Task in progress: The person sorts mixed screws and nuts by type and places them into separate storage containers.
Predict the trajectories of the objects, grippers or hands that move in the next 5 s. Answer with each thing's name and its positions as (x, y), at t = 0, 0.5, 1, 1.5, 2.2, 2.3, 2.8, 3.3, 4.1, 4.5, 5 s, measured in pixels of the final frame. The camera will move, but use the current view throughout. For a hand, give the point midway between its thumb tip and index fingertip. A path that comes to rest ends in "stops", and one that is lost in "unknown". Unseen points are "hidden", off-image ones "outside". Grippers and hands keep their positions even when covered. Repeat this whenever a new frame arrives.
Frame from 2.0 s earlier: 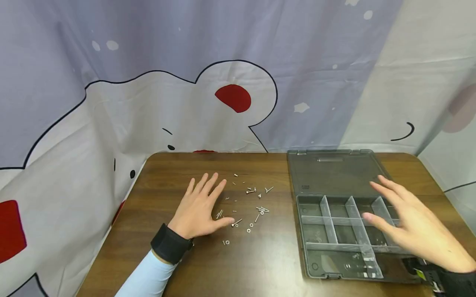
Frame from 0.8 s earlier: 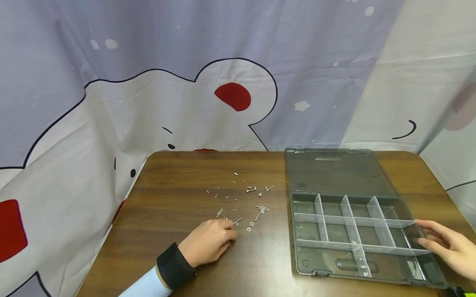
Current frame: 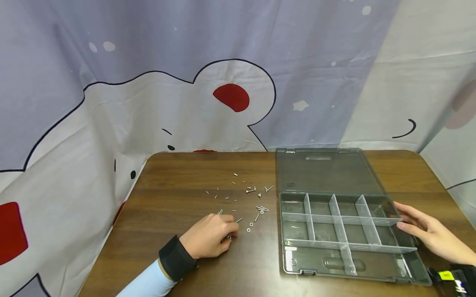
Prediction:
left hand: (229, 235) (263, 211) (284, 196) (287, 196) (289, 199) (291, 199) (290, 197) (303, 197) (246, 209) (238, 222) (248, 230)

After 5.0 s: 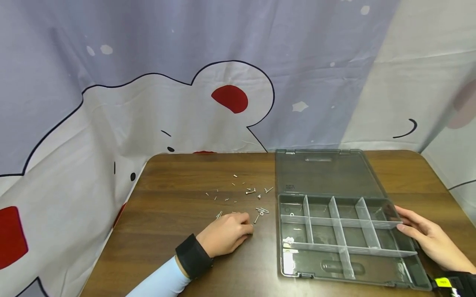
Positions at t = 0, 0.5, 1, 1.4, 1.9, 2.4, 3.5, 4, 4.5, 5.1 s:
small silver nut: (248, 231) hidden hidden hidden hidden (285, 209) stops
left hand: (247, 232) (249, 228) (268, 212) (287, 205) (295, 201) (302, 207) (253, 224) (250, 226) (250, 223) (266, 207)

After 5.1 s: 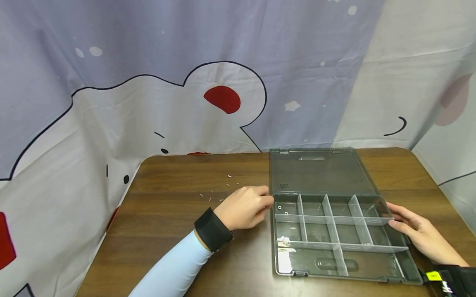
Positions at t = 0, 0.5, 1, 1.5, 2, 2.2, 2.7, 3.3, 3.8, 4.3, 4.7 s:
left hand: (260, 206) (278, 200) (286, 199) unknown

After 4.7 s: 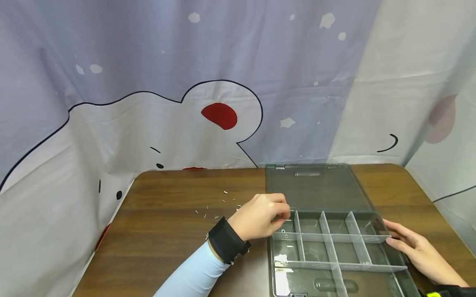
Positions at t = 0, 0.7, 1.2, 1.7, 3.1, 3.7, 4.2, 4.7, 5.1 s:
left hand: (280, 216) (289, 219) (267, 212) (251, 211) (253, 212) (272, 216) (279, 218) (289, 225) (284, 225)

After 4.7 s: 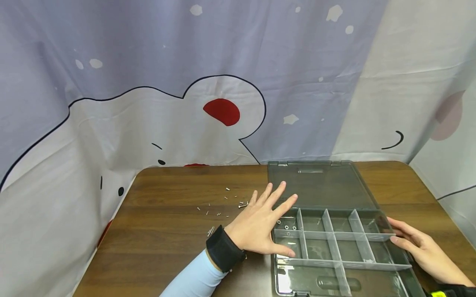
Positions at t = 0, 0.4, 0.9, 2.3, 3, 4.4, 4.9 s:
left hand: (292, 223) (287, 224) (266, 225) (255, 232) (252, 232) (279, 212) (291, 213)

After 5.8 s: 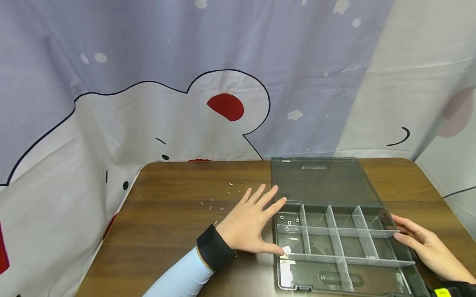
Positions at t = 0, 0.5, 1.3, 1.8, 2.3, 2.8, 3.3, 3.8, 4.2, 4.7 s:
left hand: (282, 222) (244, 226) (232, 237) (232, 235) (232, 234) (250, 219) (279, 213) (284, 212) (296, 215) (283, 218)

